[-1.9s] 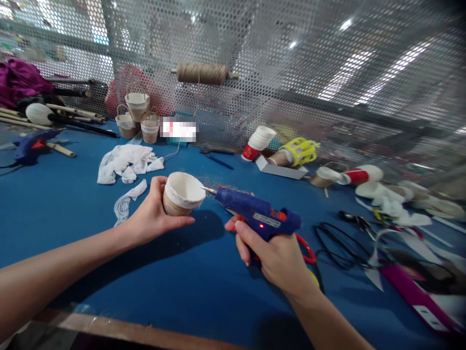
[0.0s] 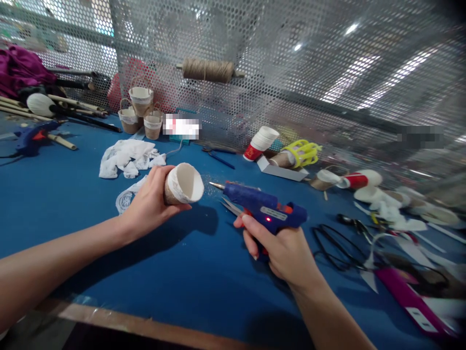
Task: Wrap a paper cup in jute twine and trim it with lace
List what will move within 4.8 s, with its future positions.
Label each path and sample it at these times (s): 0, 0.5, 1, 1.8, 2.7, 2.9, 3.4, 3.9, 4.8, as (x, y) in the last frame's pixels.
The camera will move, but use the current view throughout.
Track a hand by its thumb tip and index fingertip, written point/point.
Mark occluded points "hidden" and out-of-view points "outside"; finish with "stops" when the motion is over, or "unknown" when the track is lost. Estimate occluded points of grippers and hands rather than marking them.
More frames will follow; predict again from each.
twine-wrapped paper cup with lace trim: (183, 185) (183, 185) (184, 186) (188, 195) (188, 196) (188, 196) (188, 194) (187, 191) (186, 187)
blue hot glue gun: (264, 207) (257, 207) (254, 211) (254, 209) (254, 213) (258, 209) (253, 214) (257, 214) (259, 207)
left hand: (186, 201)/(179, 171) (191, 204)/(179, 173) (194, 206)/(183, 179) (191, 214)/(187, 184) (190, 215)/(190, 184) (190, 215)/(190, 183) (190, 210)/(189, 180) (191, 210)/(188, 178) (194, 210)/(186, 180)
right hand: (242, 214)/(237, 226) (238, 215)/(233, 228) (233, 218)/(230, 233) (238, 218)/(238, 230) (238, 222)/(244, 239) (241, 220)/(249, 242) (238, 226)/(239, 241) (239, 223)/(239, 239) (241, 215)/(234, 230)

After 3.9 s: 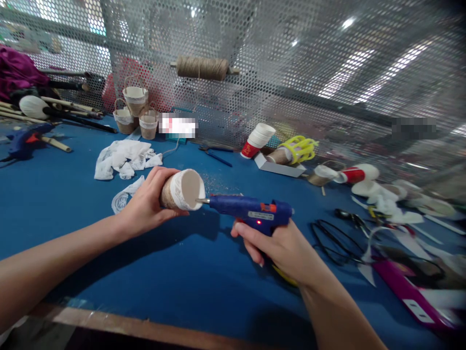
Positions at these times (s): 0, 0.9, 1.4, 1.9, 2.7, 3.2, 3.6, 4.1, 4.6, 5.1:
twine-wrapped paper cup with lace trim: (182, 191) (181, 186) (191, 205) (189, 205) (186, 204) (186, 204) (180, 193) stops
blue hot glue gun: (252, 211) (254, 204) (260, 205) (258, 205) (269, 203) (257, 207) (250, 216) stops
left hand: (186, 209)/(183, 177) (190, 209)/(181, 179) (189, 231)/(196, 194) (189, 229)/(194, 199) (183, 201)/(191, 205) (185, 195)/(195, 211) (191, 195)/(180, 191) stops
right hand: (235, 221)/(235, 237) (236, 213)/(230, 228) (243, 214)/(239, 225) (241, 218)/(244, 231) (250, 212)/(246, 225) (239, 217)/(233, 228) (229, 224)/(233, 234) (229, 223)/(231, 230) stops

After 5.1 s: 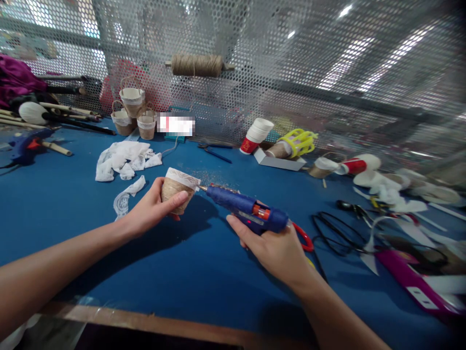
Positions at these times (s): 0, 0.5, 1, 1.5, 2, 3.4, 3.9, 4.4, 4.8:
twine-wrapped paper cup with lace trim: (178, 191) (178, 190) (180, 191) (183, 195) (184, 206) (178, 185) (187, 198) stops
blue hot glue gun: (247, 209) (245, 211) (245, 210) (253, 200) (248, 203) (261, 182) (260, 186) (237, 197) (240, 196)
left hand: (189, 191)/(178, 186) (189, 191)/(179, 187) (187, 186)/(182, 192) (180, 177)/(192, 203) (184, 181)/(197, 215) (186, 203)/(179, 175) (193, 215)/(193, 190) (195, 215)/(188, 181) (196, 221)/(189, 186)
right hand: (230, 220)/(228, 223) (228, 220)/(228, 223) (228, 221)/(231, 228) (237, 212)/(232, 225) (235, 215)/(235, 229) (244, 188)/(242, 189) (247, 195)/(240, 206) (230, 203)/(223, 216) (233, 204)/(226, 216)

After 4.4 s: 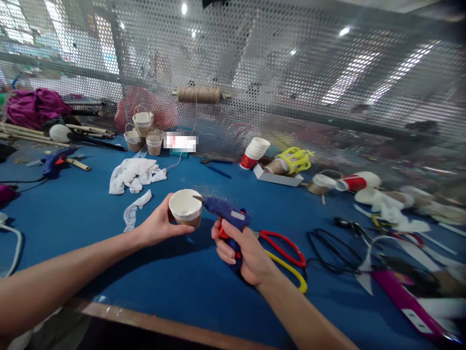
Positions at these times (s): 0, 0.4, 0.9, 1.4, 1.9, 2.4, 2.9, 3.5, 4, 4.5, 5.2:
twine-wrapped paper cup with lace trim: (186, 210) (187, 212) (192, 231) (192, 228) (189, 227) (187, 222) (188, 213) (182, 216) (202, 196) stops
blue hot glue gun: (229, 214) (231, 213) (244, 213) (239, 216) (242, 216) (238, 219) (248, 204) (246, 189) (243, 194) (246, 202) (246, 202)
left hand: (193, 228)/(188, 197) (194, 233)/(190, 202) (181, 249)/(200, 224) (178, 244)/(199, 223) (175, 235)/(196, 214) (178, 229)/(191, 212) (187, 230)/(187, 203) (183, 230)/(182, 207) (198, 212)/(198, 191) stops
right hand: (222, 219)/(217, 230) (225, 220)/(220, 230) (232, 222)/(230, 232) (230, 225)/(232, 235) (232, 224)/(233, 235) (230, 226)/(233, 238) (239, 210)/(235, 216) (237, 193)/(243, 203) (237, 198)/(244, 209) (214, 158)/(215, 154) unknown

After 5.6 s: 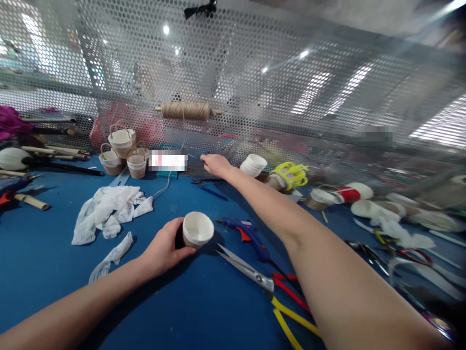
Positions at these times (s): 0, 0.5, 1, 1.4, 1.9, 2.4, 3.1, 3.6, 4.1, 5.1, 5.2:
twine-wrapped paper cup with lace trim: (197, 230) (188, 202) stops
long thin stick: (197, 157) (279, 90) (277, 158) (253, 172) (248, 182) (255, 198) (447, 171) (366, 193) (260, 174) (257, 182) (257, 182)
left hand: (193, 248)/(189, 223) (189, 216)/(184, 201) (183, 212)/(174, 193) (202, 269)/(200, 269) (201, 267)/(197, 267) (194, 242)/(187, 247) unknown
right hand: (201, 167)/(201, 161) (252, 120)/(251, 119) (238, 206)/(250, 212) (224, 225)/(234, 227) (221, 224)/(232, 217) (234, 220)/(238, 213) (357, 203)/(355, 198) (323, 206)/(328, 201) (230, 223)/(229, 218) (222, 230)/(221, 232) (222, 232)/(221, 233)

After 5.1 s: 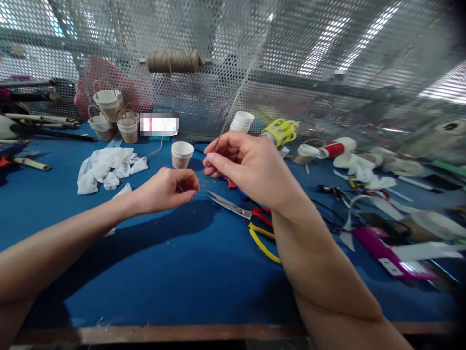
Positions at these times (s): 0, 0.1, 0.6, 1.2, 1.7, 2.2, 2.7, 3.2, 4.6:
long thin stick: (234, 103) (234, 103) (236, 99) (243, 112) (253, 121) (237, 119) (238, 118) (239, 123) (251, 111)
long thin stick: hidden hidden hidden (192, 116) (204, 119) (181, 112) (188, 112) (184, 117) (204, 160)
left hand: (195, 194)/(195, 194) (195, 193)/(194, 192) (203, 187)/(199, 190) (208, 193)/(203, 202) (201, 193)/(201, 193) (199, 185)/(193, 193) (199, 185)/(193, 194) (201, 184)/(190, 194) (196, 184)/(190, 194)
right hand: (206, 156)/(206, 158) (206, 157)/(205, 158) (206, 163)/(203, 167) (201, 173)/(202, 180) (203, 172)/(204, 176) (194, 173)/(193, 177) (195, 173)/(194, 178) (195, 174)/(194, 179) (193, 172)/(200, 177)

